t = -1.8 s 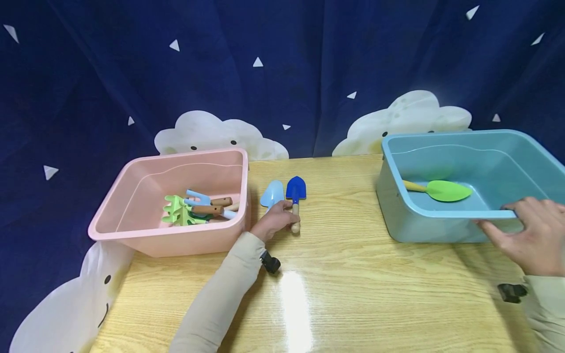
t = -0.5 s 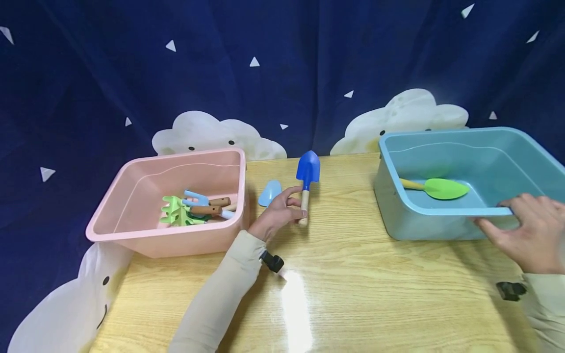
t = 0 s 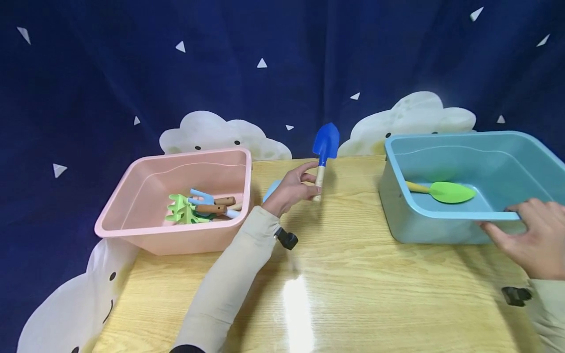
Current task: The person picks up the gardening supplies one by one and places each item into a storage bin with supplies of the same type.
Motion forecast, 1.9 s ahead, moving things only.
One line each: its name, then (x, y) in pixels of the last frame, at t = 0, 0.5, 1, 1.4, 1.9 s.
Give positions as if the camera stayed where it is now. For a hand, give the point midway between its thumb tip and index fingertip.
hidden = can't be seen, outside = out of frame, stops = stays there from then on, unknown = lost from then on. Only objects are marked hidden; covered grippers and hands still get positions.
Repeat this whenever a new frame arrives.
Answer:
dark blue trowel with wooden handle: (323, 157) (344, 142) (353, 134) (364, 131) hidden
left hand: (323, 177) (339, 162) (348, 153) (352, 151) unknown

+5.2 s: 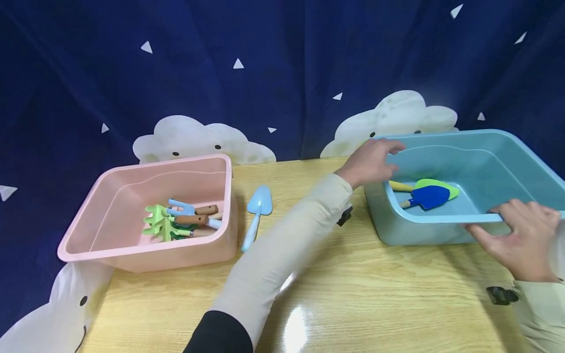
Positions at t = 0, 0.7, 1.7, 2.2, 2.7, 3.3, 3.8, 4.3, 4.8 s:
light blue plastic trowel: (257, 215) (257, 215) (258, 212) (258, 213) (263, 209) (269, 211) (269, 211) (273, 199) (288, 183)
left hand: (401, 157) (330, 183) (269, 228) (262, 228) (267, 218) (275, 215) (276, 217) (281, 208) (294, 192)

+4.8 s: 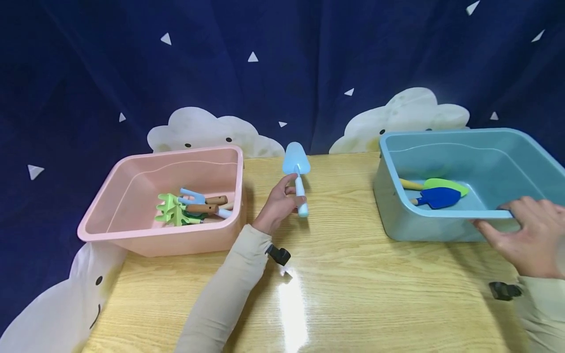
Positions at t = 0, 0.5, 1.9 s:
light blue plastic trowel: (298, 176) (311, 170) hidden
left hand: (303, 186) (315, 180) unknown

